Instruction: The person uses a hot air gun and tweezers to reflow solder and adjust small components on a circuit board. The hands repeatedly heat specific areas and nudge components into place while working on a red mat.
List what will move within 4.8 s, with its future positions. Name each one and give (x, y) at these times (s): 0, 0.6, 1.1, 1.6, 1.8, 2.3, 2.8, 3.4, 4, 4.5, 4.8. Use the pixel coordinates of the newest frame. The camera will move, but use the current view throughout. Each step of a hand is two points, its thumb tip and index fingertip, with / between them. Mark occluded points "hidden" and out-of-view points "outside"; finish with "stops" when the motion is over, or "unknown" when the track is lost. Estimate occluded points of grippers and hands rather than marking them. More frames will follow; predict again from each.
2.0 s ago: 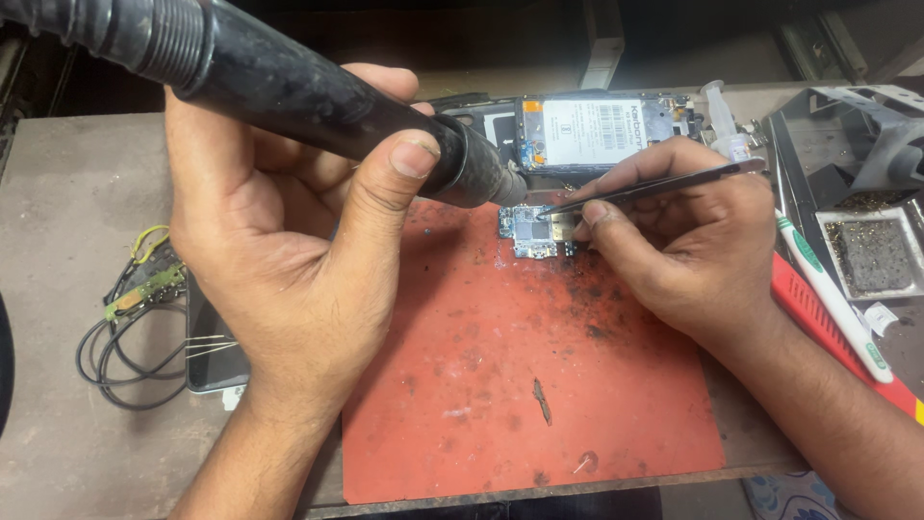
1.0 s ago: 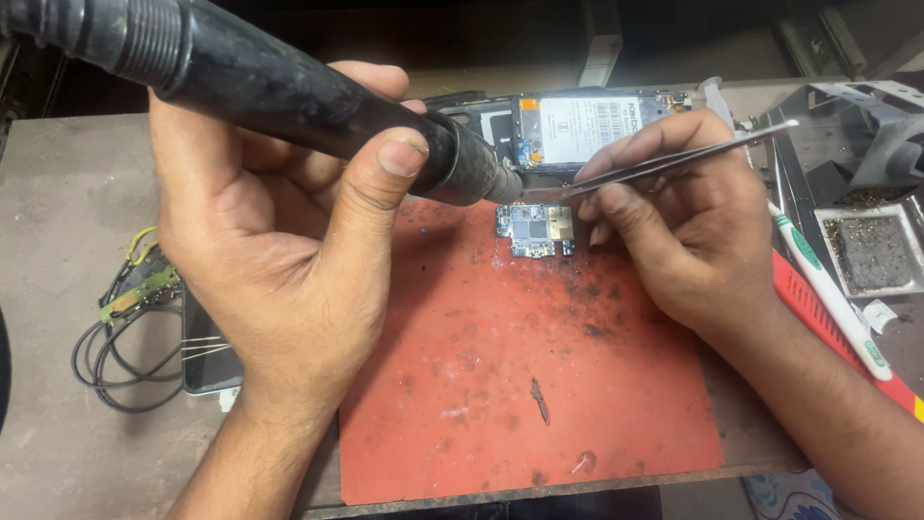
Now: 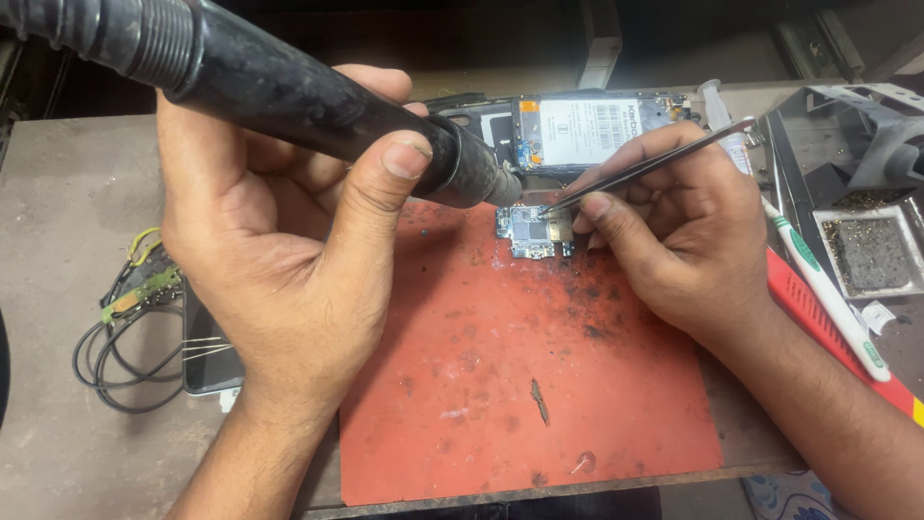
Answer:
left hand: (413, 130)/(303, 76) (403, 134)/(291, 59) (411, 130)/(294, 61) (408, 133)/(290, 63) (406, 135)/(296, 74) (410, 131)/(292, 67) (408, 133)/(267, 22) (414, 140)/(276, 37) (414, 137)/(271, 23) stops

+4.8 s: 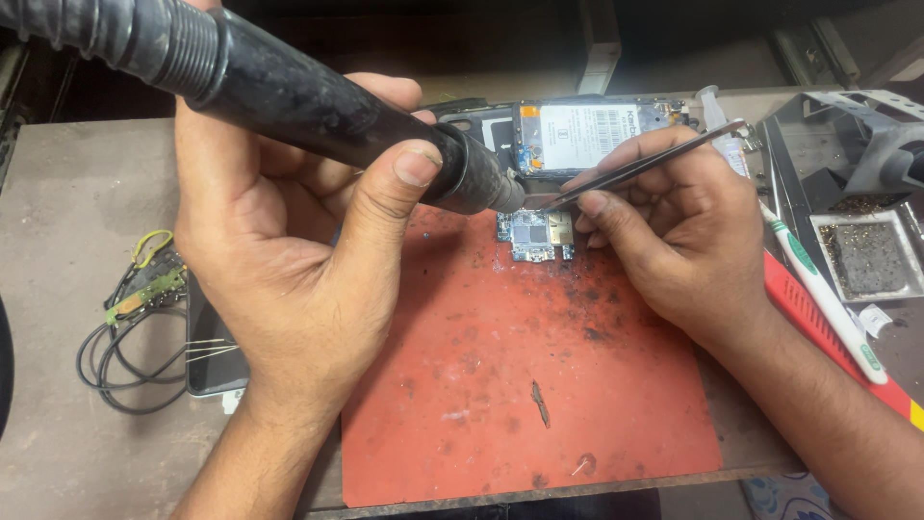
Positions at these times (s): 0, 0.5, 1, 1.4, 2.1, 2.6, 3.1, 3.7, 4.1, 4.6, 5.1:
black hot air gun: (328, 114) (325, 115) (328, 115) (330, 115) (331, 118) (316, 114) (289, 114) (282, 111) (344, 94) (468, 44) (485, 42)
metal tweezers: (642, 165) (641, 165) (642, 166) (642, 166) (642, 167) (660, 166) (662, 171) (662, 170) (668, 164) (667, 155) (665, 151)
left hand: (417, 142)/(278, 29) (415, 141)/(284, 34) (418, 147)/(259, 17) (424, 137)/(274, 20) (423, 146)/(267, 20) (405, 145)/(249, 32) (378, 153)/(277, 108) (399, 146)/(278, 101) (457, 142)/(328, 66) (509, 74)/outside (501, 57)/outside
right hand: (596, 197)/(606, 164) (594, 198)/(605, 164) (596, 199)/(608, 163) (596, 198)/(609, 162) (596, 200)/(607, 163) (605, 192)/(626, 157) (611, 194)/(619, 168) (615, 190)/(617, 168) (613, 186)/(615, 164) (620, 179)/(620, 162) (612, 180)/(610, 159)

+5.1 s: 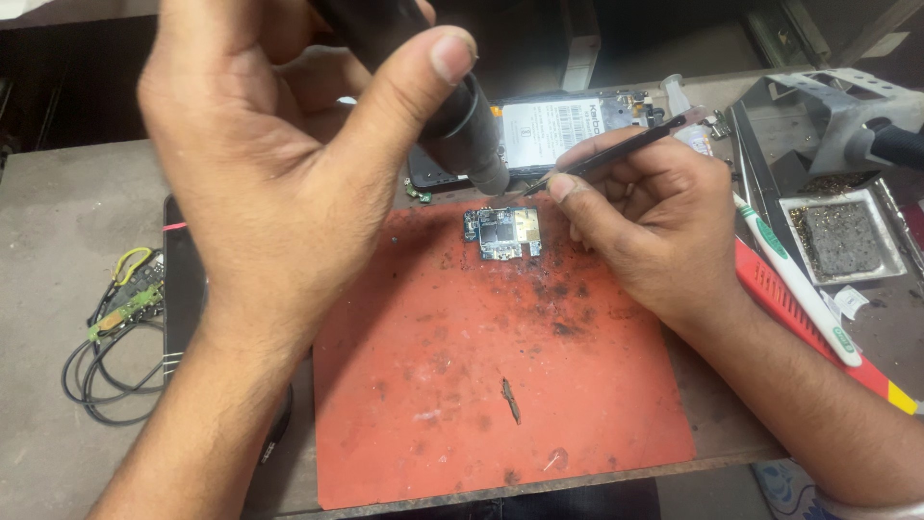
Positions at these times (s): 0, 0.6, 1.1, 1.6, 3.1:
black hot air gun: (406, 61) (373, 73) stops
left hand: (422, 73)/(350, 16) (382, 88)/(301, 13) (385, 86)/(299, 12) (395, 87)/(312, 22) (390, 90)/(304, 15)

